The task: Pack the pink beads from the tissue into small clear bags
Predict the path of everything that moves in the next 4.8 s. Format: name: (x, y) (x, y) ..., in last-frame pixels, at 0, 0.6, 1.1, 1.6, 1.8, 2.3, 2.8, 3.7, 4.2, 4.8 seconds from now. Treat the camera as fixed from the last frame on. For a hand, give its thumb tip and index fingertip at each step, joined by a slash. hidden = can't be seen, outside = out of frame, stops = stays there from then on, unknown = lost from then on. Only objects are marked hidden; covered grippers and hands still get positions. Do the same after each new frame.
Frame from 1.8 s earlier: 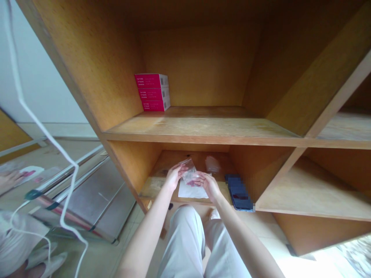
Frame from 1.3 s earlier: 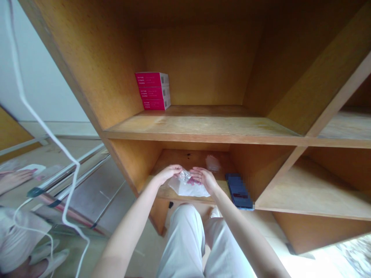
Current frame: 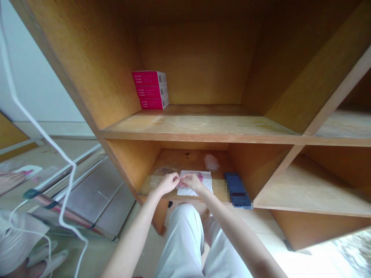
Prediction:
small clear plastic bag: (181, 183) (180, 183) (180, 182) (179, 180) (179, 179) (178, 177) (178, 174) (180, 178) stops
left hand: (179, 179)/(179, 183) (178, 181)/(178, 186) (178, 181)/(178, 185) (177, 180)/(177, 183) (176, 179)/(176, 182) (175, 177)/(174, 180) (174, 176)/(173, 178) (181, 186)/(183, 168) (185, 186)/(184, 174) (184, 188)/(184, 174)
right hand: (180, 179)/(180, 181) (178, 181)/(178, 182) (178, 179)/(179, 181) (181, 180)/(179, 182) (181, 179)/(179, 182) (182, 178)/(182, 181) (185, 175)/(181, 174) (179, 178)/(177, 178) stops

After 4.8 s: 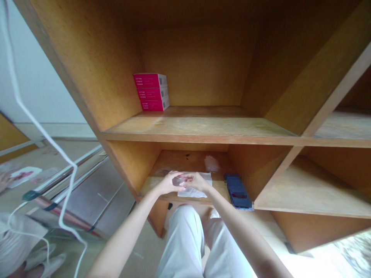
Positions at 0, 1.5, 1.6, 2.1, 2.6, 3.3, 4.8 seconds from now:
small clear plastic bag: (180, 180) (176, 173) (176, 173) (177, 172) (178, 172) stops
left hand: (184, 190)/(185, 175) (181, 175)/(176, 170) (181, 175)/(176, 170) (181, 174)/(176, 168) (183, 175)/(177, 168) stops
right hand: (182, 186)/(179, 179) (203, 180)/(204, 183) (203, 180)/(203, 182) (204, 181)/(203, 182) (203, 180)/(203, 183) (188, 167)/(188, 168) (200, 186)/(198, 186)

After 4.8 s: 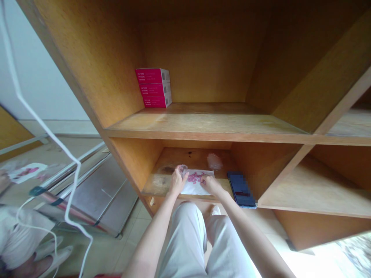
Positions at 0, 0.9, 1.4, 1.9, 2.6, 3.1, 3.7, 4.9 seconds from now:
right hand: (203, 184)/(201, 184) (185, 169)/(182, 170) (204, 178)/(204, 181) (205, 182)/(205, 183) (187, 168)/(184, 168) (204, 179)/(203, 181) (205, 180)/(205, 181) (203, 176)/(203, 178)

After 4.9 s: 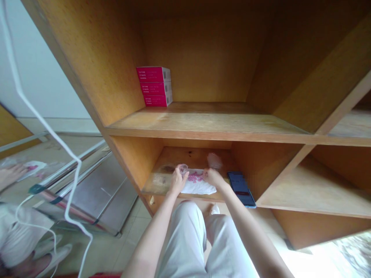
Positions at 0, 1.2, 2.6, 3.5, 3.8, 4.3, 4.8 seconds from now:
small clear plastic bag: (183, 170) (183, 171) (184, 171) (183, 172) (188, 173) stops
left hand: (187, 174)/(182, 166) (187, 174)/(182, 166) (187, 174)/(183, 166) (186, 175)/(182, 166) (186, 171)/(185, 167) (184, 167)/(185, 169) (187, 170)/(188, 174)
right hand: (204, 176)/(203, 178) (190, 169)/(186, 168) (191, 169)/(189, 168) (187, 173)/(186, 173) (193, 170)/(190, 171) (197, 169)/(194, 170) (199, 169)/(196, 168)

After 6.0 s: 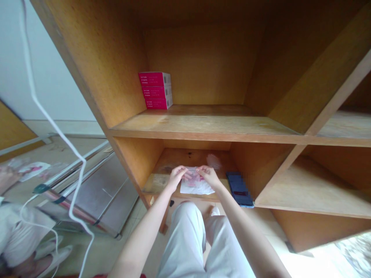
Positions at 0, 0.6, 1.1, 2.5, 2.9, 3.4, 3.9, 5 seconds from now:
small clear plastic bag: (192, 175) (192, 177) (193, 175) (183, 169) (178, 171) stops
left hand: (188, 169)/(189, 171) (192, 170)/(193, 171) (193, 169)/(194, 170) (178, 173)/(180, 172) (176, 171)/(178, 169) (175, 175)/(177, 171) (172, 176)/(175, 172) (185, 191)/(186, 193)
right hand: (198, 170)/(197, 172) (195, 171)/(194, 172) (196, 170)/(196, 171) (208, 172)/(206, 170) (212, 175)/(210, 174) (213, 175)/(210, 174) (214, 178)/(213, 176) (216, 188)/(216, 190)

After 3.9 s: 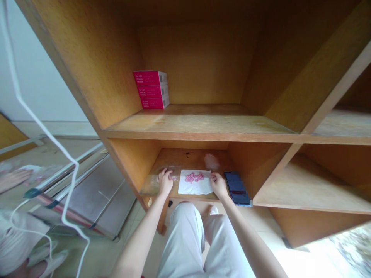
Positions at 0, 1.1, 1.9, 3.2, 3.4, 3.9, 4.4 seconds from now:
left hand: (170, 177)/(173, 173) (183, 192)/(184, 194) (183, 194)/(184, 196) (172, 174)/(173, 172) stops
right hand: (212, 178)/(211, 176) (214, 188)/(214, 190) (214, 189)/(214, 192) (211, 162)/(211, 164) (212, 161)/(211, 163) (211, 156)/(213, 158) (209, 153)/(213, 156)

